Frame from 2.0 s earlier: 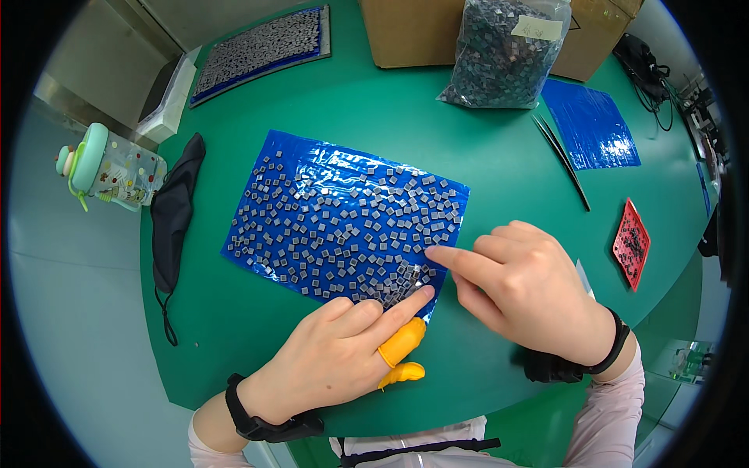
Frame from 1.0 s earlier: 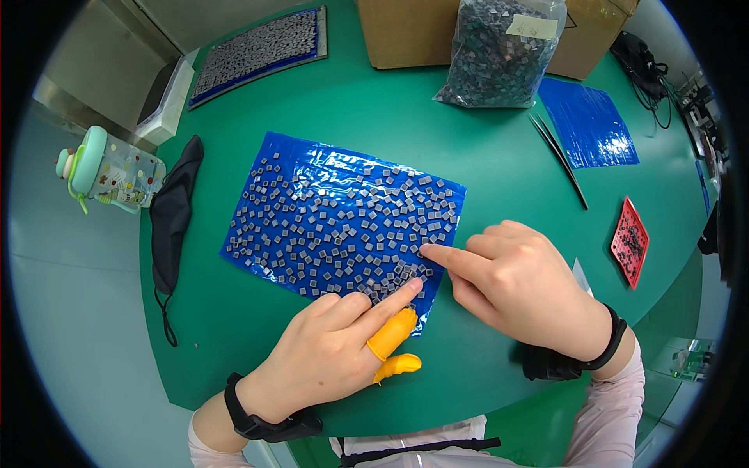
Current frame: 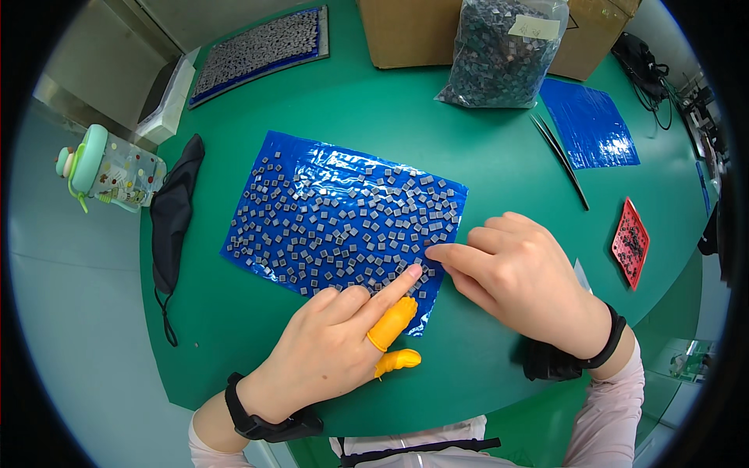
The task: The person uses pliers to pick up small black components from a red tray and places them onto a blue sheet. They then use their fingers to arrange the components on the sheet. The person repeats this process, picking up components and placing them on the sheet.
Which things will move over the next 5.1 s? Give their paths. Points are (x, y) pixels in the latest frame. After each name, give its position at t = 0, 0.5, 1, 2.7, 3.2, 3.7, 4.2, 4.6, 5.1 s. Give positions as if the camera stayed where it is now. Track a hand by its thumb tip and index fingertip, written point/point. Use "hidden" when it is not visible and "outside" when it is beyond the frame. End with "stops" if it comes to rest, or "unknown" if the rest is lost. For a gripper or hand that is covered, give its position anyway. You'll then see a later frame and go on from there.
left hand: (405, 358)/(400, 310) (402, 352)/(398, 301) (401, 353)/(401, 301) (407, 369)/(408, 335) (404, 366)/(396, 345) (404, 368)/(396, 345) (385, 382)/(401, 355) (384, 385)/(400, 361) (369, 389)/(369, 368)
right hand: (459, 274)/(455, 261) (451, 263)/(462, 262) (449, 258)/(460, 257) (456, 283)/(471, 284) (455, 284)/(467, 283) (454, 291)/(452, 280) (457, 288)/(472, 290) (454, 292)/(459, 288) (453, 299)/(459, 296)

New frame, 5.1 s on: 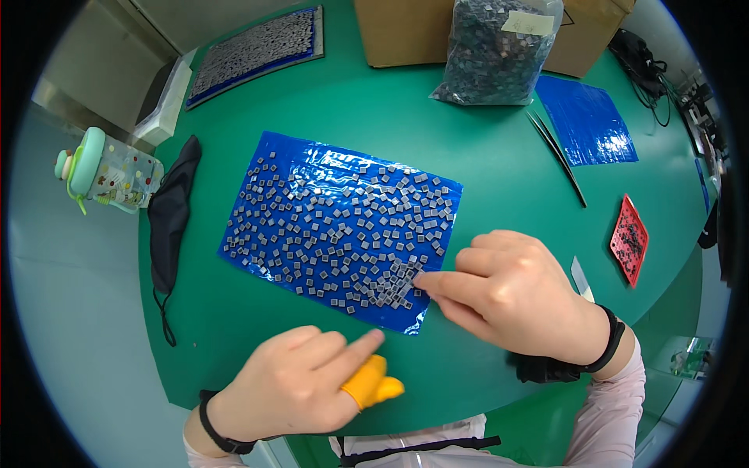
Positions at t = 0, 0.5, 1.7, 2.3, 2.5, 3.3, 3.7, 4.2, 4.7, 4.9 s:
left hand: (365, 389)/(365, 367) (342, 379)/(333, 356) (347, 367)/(343, 346) (358, 367)/(355, 338) (358, 369)/(354, 337) (356, 365)/(354, 335) (355, 370)/(352, 342) (358, 371)/(354, 344) (359, 360)/(355, 330) (360, 360)/(358, 328)

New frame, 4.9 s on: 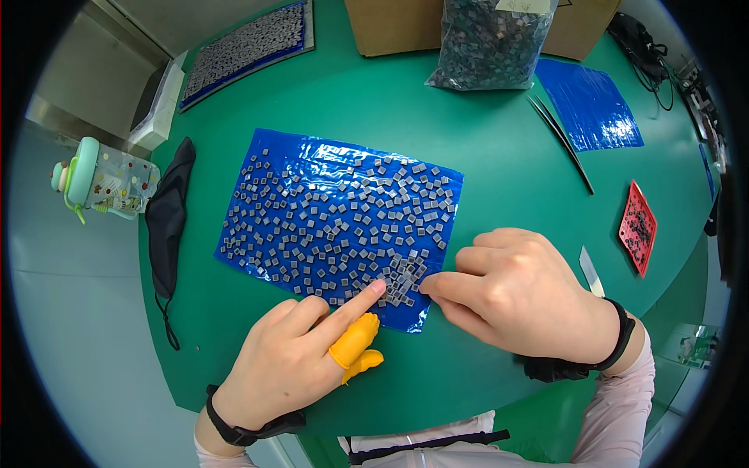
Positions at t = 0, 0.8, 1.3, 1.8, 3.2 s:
left hand: (364, 358)/(361, 326) (366, 367)/(361, 337) (355, 361)/(359, 317) (343, 360)/(327, 321) (335, 358)/(331, 341)

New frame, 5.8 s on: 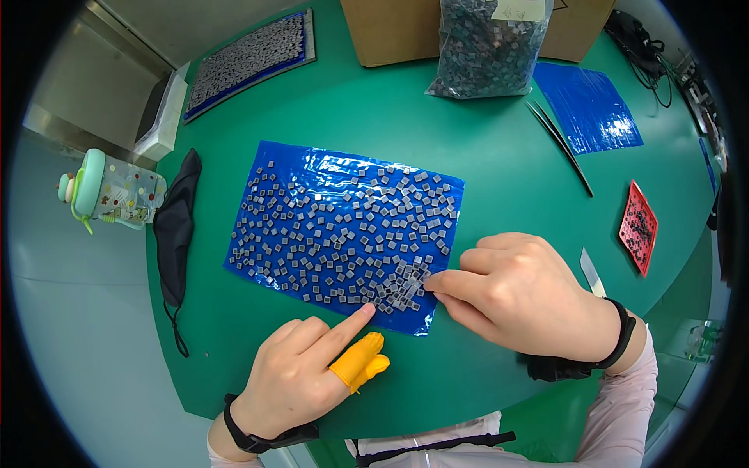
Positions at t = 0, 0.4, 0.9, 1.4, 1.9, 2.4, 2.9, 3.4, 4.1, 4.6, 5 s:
left hand: (370, 364)/(363, 345) (375, 368)/(371, 348) (374, 367)/(371, 347) (376, 368)/(374, 347) (376, 369)/(374, 349) (380, 366)/(388, 341) (345, 371)/(354, 349) (483, 106)/(490, 9) (482, 14)/(441, 4) (472, 23)/(433, 13) (469, 19)/(435, 16)

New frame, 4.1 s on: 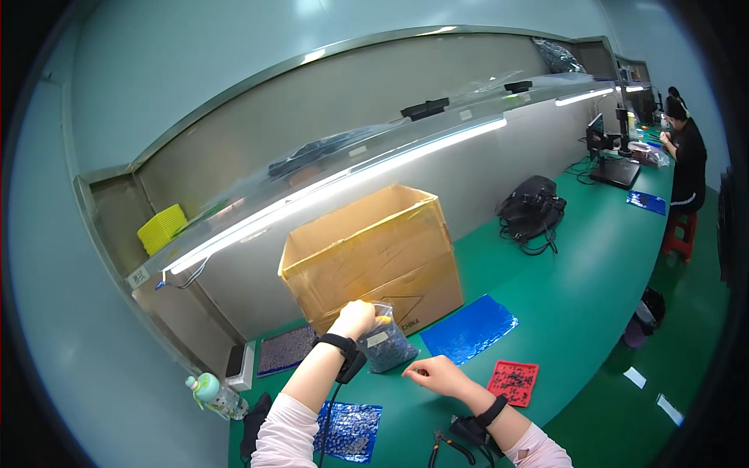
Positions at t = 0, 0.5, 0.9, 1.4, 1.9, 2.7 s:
left hand: (387, 321)/(371, 319) (390, 321)/(375, 318) (388, 320)/(375, 321) (383, 314)/(376, 314) (373, 305)/(365, 311) (288, 402)/(277, 403)
right hand: (407, 374)/(405, 374) (407, 372)/(405, 371) (408, 371)/(407, 368) (411, 371)/(411, 369) (412, 373)/(412, 372) (424, 371)/(422, 372)

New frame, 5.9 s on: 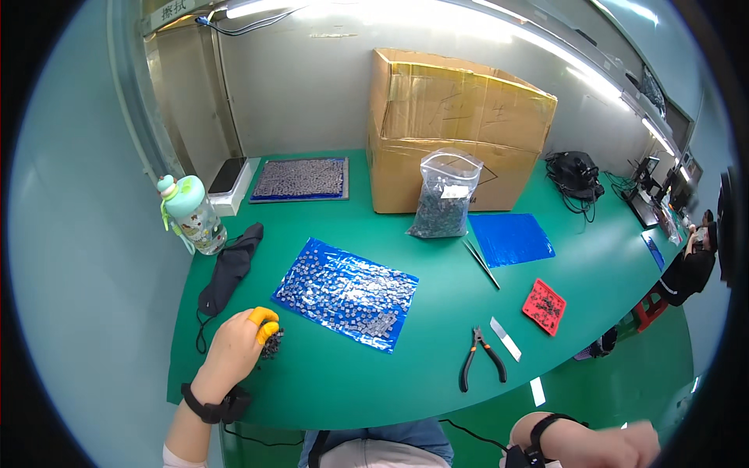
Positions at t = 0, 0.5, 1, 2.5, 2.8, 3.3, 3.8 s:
pliers with black and orange handles: (479, 349) (479, 349) (479, 349) (479, 349) (467, 352) (453, 367) (411, 387)
left hand: (271, 329)/(270, 318) (266, 323)/(262, 318) (269, 391)/(270, 381) (275, 383)/(280, 361) (276, 392)/(276, 375) (278, 390)/(282, 378) (326, 410)/(320, 396)

